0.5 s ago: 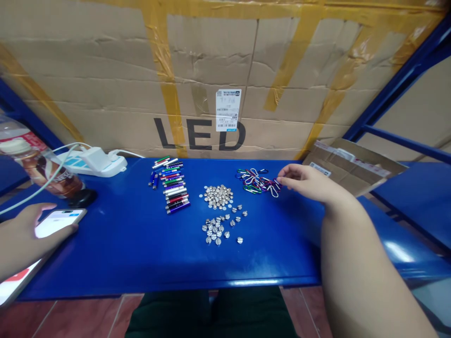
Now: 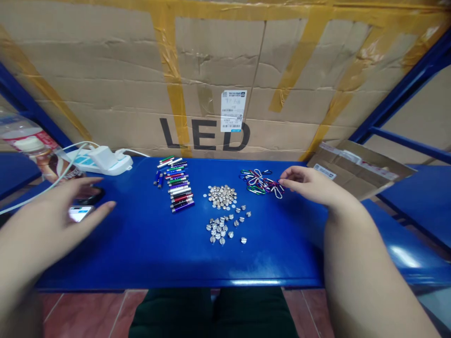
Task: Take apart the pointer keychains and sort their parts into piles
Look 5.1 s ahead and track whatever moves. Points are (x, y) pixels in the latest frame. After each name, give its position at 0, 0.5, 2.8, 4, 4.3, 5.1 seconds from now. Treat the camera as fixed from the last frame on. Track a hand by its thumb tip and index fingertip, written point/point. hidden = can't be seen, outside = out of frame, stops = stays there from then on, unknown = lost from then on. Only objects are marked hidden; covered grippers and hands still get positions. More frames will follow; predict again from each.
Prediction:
purple pointer barrel: (183, 207) (187, 204) (214, 175) (210, 197) (210, 196) (213, 191)
right hand: (277, 182)/(281, 182) (273, 182)/(277, 182) outside (235, 194)/(230, 194) (236, 194)/(233, 196) (240, 196)/(234, 196)

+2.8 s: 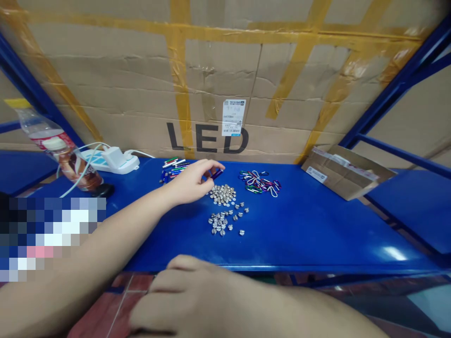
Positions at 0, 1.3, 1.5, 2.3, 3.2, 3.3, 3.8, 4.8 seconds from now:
purple pointer barrel: (216, 174) (212, 194) (211, 193) (214, 189) (217, 190) (217, 191) (219, 192) (211, 192)
silver button battery: hidden hidden hidden hidden (233, 183) (225, 186) (224, 189) hidden
left hand: (210, 182)/(224, 170) (214, 197)/(220, 196) (214, 197)/(220, 196) (215, 194)/(222, 181) (216, 194)/(221, 188) (217, 195)/(222, 190) (219, 197)/(223, 192) (216, 195)/(219, 193)
right hand: outside (235, 192)/(230, 192) (235, 192)/(233, 194) (239, 194)/(233, 194) (234, 185)/(236, 188) (230, 188)/(231, 192) (227, 191)/(228, 195) (235, 188)/(230, 187)

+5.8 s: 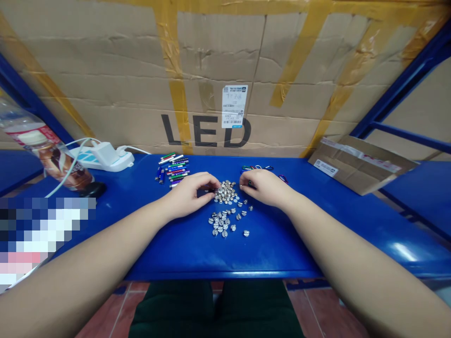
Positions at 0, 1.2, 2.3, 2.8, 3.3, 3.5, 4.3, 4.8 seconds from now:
left hand: (215, 193)/(220, 190) (220, 197)/(223, 192) (215, 199)/(216, 197) (217, 201)/(221, 189) (218, 203)/(219, 199) (218, 205)/(219, 199) (218, 204)/(219, 197) (216, 201)/(219, 196)
right hand: (242, 187)/(241, 188) (229, 194)/(228, 195) (279, 242)/(267, 228) (300, 278)/(291, 283) (233, 204)/(231, 209) (223, 199)/(220, 201) (230, 200)/(223, 199) (244, 192)/(241, 195)

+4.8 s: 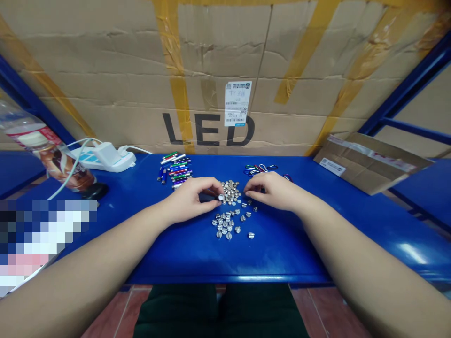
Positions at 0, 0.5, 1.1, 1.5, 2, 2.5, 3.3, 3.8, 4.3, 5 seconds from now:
purple pointer barrel: (215, 196) (217, 198) (220, 198) (221, 199) (217, 195) (218, 194) (225, 196) (225, 194) (225, 195) (228, 198)
silver button battery: hidden (239, 193) (230, 199) (227, 199) hidden hidden hidden hidden hidden hidden
silver pointer end cap: hidden hidden hidden hidden (254, 203) (241, 192) (231, 194) (228, 193) (230, 195) (234, 198)
left hand: (220, 202)/(222, 197) (221, 202)/(224, 198) (223, 205)/(226, 196) (224, 205)/(227, 198) (221, 201)/(225, 195) (224, 199)/(228, 192) (230, 192)/(227, 206) (224, 192)/(224, 202) (225, 197)/(229, 198) (229, 203)/(234, 198)
right hand: (248, 193)/(245, 195) (243, 195)/(241, 195) (234, 200)/(235, 201) (230, 200)/(232, 203) (254, 204)/(253, 202) (242, 194)/(243, 194) (234, 197)/(235, 202) (231, 196)/(228, 197) (225, 200)/(235, 205) (231, 197)/(238, 204)

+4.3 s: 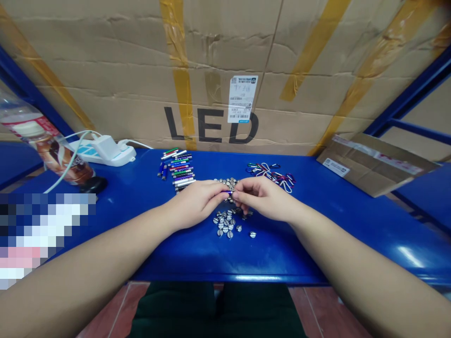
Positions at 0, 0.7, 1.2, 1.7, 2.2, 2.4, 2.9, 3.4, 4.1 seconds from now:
purple pointer barrel: (227, 192) (231, 196) (229, 192) (227, 191) (227, 191) (226, 191) (211, 181) (218, 179) (220, 181)
purple carabiner clip: hidden hidden hidden hidden hidden hidden (295, 174) (297, 160) (237, 171)
silver pointer end cap: (233, 192) (237, 196) (235, 191) (233, 191) (233, 190) (232, 192) (226, 182) (221, 173) (227, 177)
left hand: (227, 194)/(231, 195) (232, 201)/(237, 196) (230, 198)/(237, 191) (228, 196)/(234, 192) (228, 195)/(235, 190) (230, 197)/(234, 191) (221, 183)/(223, 178) (223, 191)/(220, 174) (225, 177)/(226, 175)
right hand: (227, 198)/(237, 203) (234, 195)/(241, 202) (229, 181)/(242, 202) (231, 190)/(244, 207) (228, 183)/(237, 201) (229, 189)/(235, 202) (294, 171)/(294, 171) (289, 166)/(294, 163) (240, 182)/(237, 164)

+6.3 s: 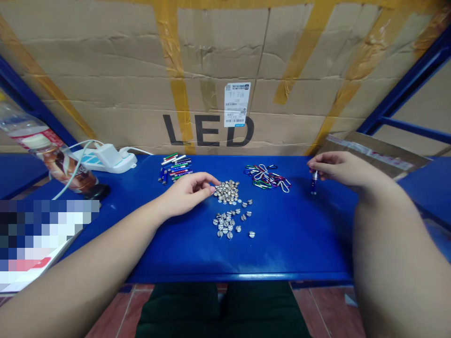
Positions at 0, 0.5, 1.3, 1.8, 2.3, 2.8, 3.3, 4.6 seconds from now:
purple carabiner clip: (314, 172) (310, 173) (304, 176) stops
dark pointer barrel: hidden (187, 199) (193, 198) (204, 203) (209, 204) (214, 202) (220, 200) (214, 196)
left hand: (218, 190)/(220, 186) (196, 178)/(198, 175) (192, 202)/(195, 198) (203, 208)/(209, 205) (209, 209)/(217, 206) (217, 206)/(222, 202) (223, 206)/(222, 197) (216, 201)/(222, 198)
right hand: (306, 164)/(307, 168) (308, 172)/(312, 167) (296, 163)/(298, 163) (247, 197)/(241, 200) (237, 194)/(232, 195) (235, 187)/(234, 190) (229, 199)/(229, 201) (234, 195)/(230, 194)

